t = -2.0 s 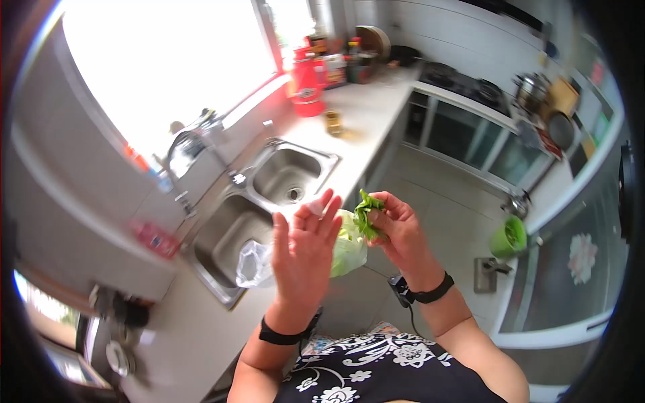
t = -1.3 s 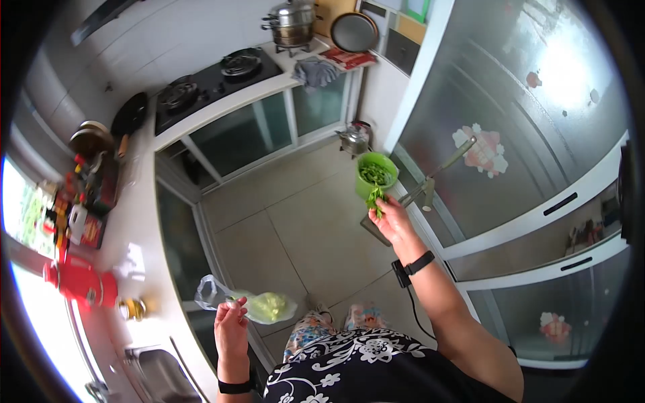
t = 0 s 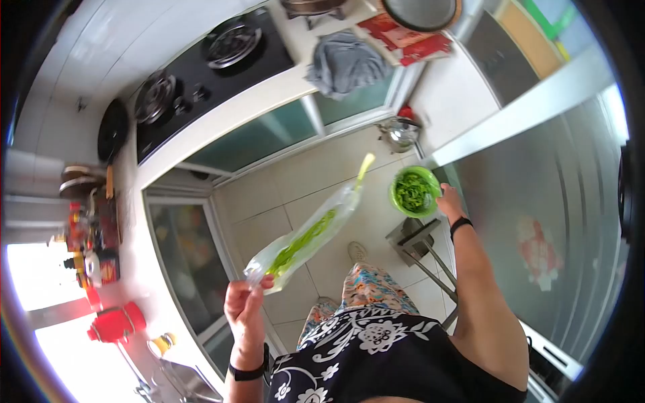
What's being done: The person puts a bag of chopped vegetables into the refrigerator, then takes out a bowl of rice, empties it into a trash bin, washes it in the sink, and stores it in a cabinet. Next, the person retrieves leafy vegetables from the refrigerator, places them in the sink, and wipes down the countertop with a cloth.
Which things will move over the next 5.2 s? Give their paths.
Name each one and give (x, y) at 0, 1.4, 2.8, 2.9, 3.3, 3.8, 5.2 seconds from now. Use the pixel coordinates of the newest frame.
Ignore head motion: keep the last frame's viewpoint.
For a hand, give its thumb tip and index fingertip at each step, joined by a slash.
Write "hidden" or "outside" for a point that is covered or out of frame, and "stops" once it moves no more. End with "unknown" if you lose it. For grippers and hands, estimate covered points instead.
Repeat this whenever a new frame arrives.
clear plastic bag of green vegetables: (304, 238) (223, 401) outside outside outside outside outside
left hand: (257, 286)/(257, 285) outside/(202, 401) outside outside outside outside outside
right hand: (435, 191)/(442, 183) (244, 394)/(236, 396) outside outside outside outside outside

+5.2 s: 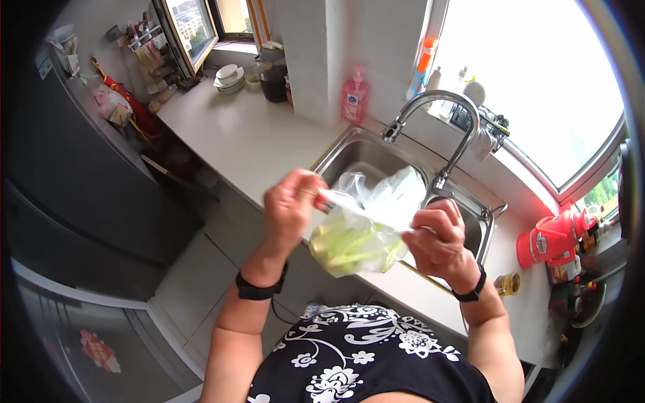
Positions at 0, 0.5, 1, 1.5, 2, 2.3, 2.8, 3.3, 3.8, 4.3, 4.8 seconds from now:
clear plastic bag of green vegetables: (363, 230) (372, 263) (356, 239) (348, 224) (325, 243) (328, 228) (327, 224) (335, 223) (339, 229) (361, 220) (326, 212)
left hand: (317, 174)/(321, 186) (384, 211)/(378, 211) (348, 205)/(343, 204) (348, 217)/(343, 209) (337, 212)/(338, 217) (334, 203)/(338, 208) (334, 193)/(339, 195) (341, 194)/(345, 197) (348, 202)/(353, 205) (357, 199)/(360, 199) (282, 214)/(283, 224)
right hand: (408, 233)/(410, 236) (365, 230)/(377, 224) (367, 209)/(360, 218) (352, 198)/(343, 203) (342, 222)/(341, 209) (347, 218)/(343, 207) (341, 209)/(345, 203) (350, 202)/(353, 197) (362, 209)/(365, 200) (371, 210)/(380, 202) (484, 142)/(494, 146)

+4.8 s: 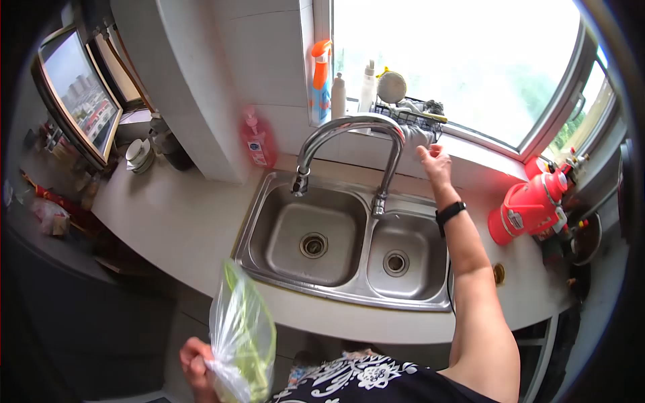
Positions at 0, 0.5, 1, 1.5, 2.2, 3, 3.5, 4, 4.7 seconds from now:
clear plastic bag of green vegetables: (243, 332) (221, 359) (175, 344) (173, 340) (223, 318) (231, 311) (218, 331) (193, 341) (163, 366)
white dishcloth: (418, 139) (421, 123) (440, 151) (386, 313) (373, 316) (373, 316) (373, 316) (316, 328) (338, 315)
grey dishcloth: hidden hidden (405, 213) (405, 213) (413, 204) (422, 163) (413, 142) hidden hidden
left hand: (200, 355)/(207, 359) (185, 370)/(190, 372) (146, 346)/(152, 348) (145, 336)/(152, 339) (189, 324)/(186, 317) (200, 327)/(194, 320) (174, 330)/(177, 330) (161, 339)/(164, 339) (140, 362)/(144, 362)
right hand: (418, 145)/(431, 144) (434, 107)/(438, 109) (466, 121)/(471, 124) (415, 262)/(407, 268) (415, 226)/(419, 225) (447, 137)/(439, 135) (414, 134)/(418, 121) (336, 331)/(330, 322) (342, 322)/(345, 306)

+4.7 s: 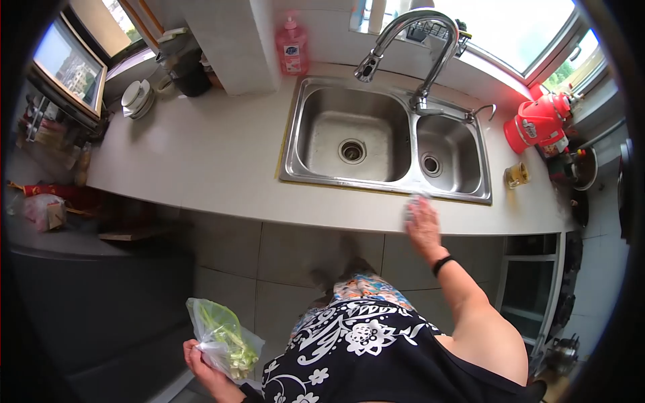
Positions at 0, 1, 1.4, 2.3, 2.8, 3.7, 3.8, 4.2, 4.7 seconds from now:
clear plastic bag of green vegetables: (225, 339) (221, 264) (184, 288) outside outside (149, 389) (140, 381) (90, 331) (56, 258)
white dishcloth: (415, 207) (495, 150) hidden hidden hidden hidden hidden hidden hidden
grey refrigerator door with shelves: (101, 292) (101, 292) (101, 292) (101, 292) (46, 299) (88, 162) (107, 140) (157, 134) (193, 128)
left hand: (193, 345)/(197, 343) (185, 274)/(189, 272) (173, 345)/(170, 340) outside/(169, 401) outside outside/(150, 400) (143, 402)/(140, 392) (87, 355)/(88, 344) (53, 270)/(53, 272)
right hand: (409, 221)/(411, 201) (405, 166)/(400, 164) (175, 287)/(176, 293) (110, 370)/(103, 372) (110, 355)/(104, 354) (146, 363)/(138, 338) (153, 342)/(144, 320) (174, 306)/(183, 282) (185, 275)/(200, 264)

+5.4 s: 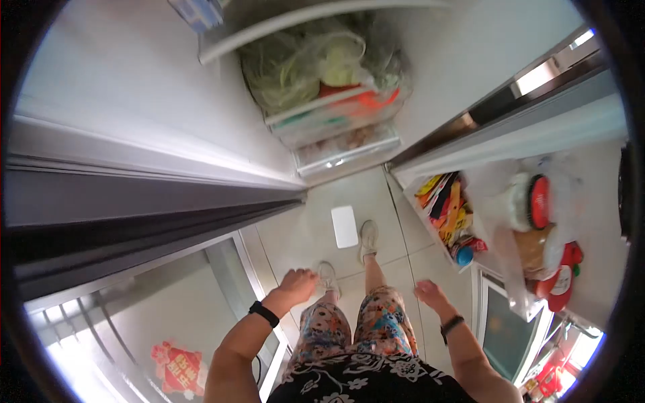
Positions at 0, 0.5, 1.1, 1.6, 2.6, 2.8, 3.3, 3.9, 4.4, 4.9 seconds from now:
white plastic container: (345, 227) (341, 219) (348, 250) (394, 304) (471, 258) (463, 256) (483, 259) (477, 237) stops
left hand: (313, 291)/(312, 277) (337, 329)/(330, 318) (337, 331)/(336, 322) (381, 316)/(375, 290) (475, 264)/(461, 231) (473, 266)/(460, 232) (407, 287)/(395, 258) (302, 342)/(292, 325) (294, 349)/(283, 333) (326, 390)/(315, 376)
right hand: (413, 288)/(417, 283) (338, 231)/(358, 219) (356, 257)/(358, 242) (406, 324)/(409, 285) (478, 263)/(490, 250) (468, 260)/(480, 247) (482, 275)/(498, 267) (469, 252)/(503, 234) (457, 295)/(479, 280) (444, 329)/(452, 318)

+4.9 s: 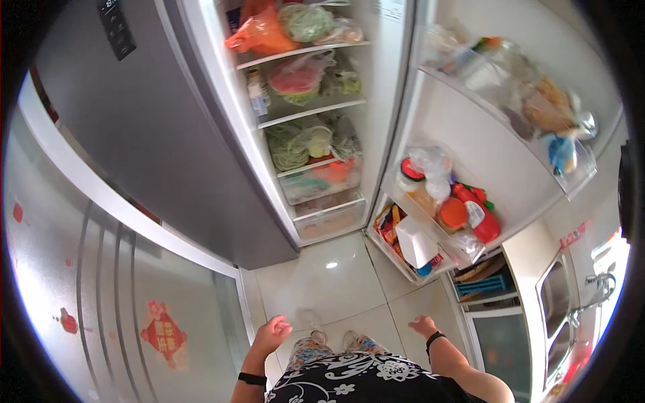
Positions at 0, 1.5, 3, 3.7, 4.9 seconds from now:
grey refrigerator door with shelves: (494, 131) (467, 121) (493, 124) stops
white plastic container: (416, 242) (416, 242) (416, 242) (416, 239) outside
left hand: (290, 327)/(284, 316) (258, 354)/(264, 351) (259, 391)/(263, 380) (276, 291)/(277, 279) (207, 171)/(204, 161)
right hand: (407, 323)/(415, 318) (388, 300)/(391, 299) outside (397, 261)/(398, 257) outside

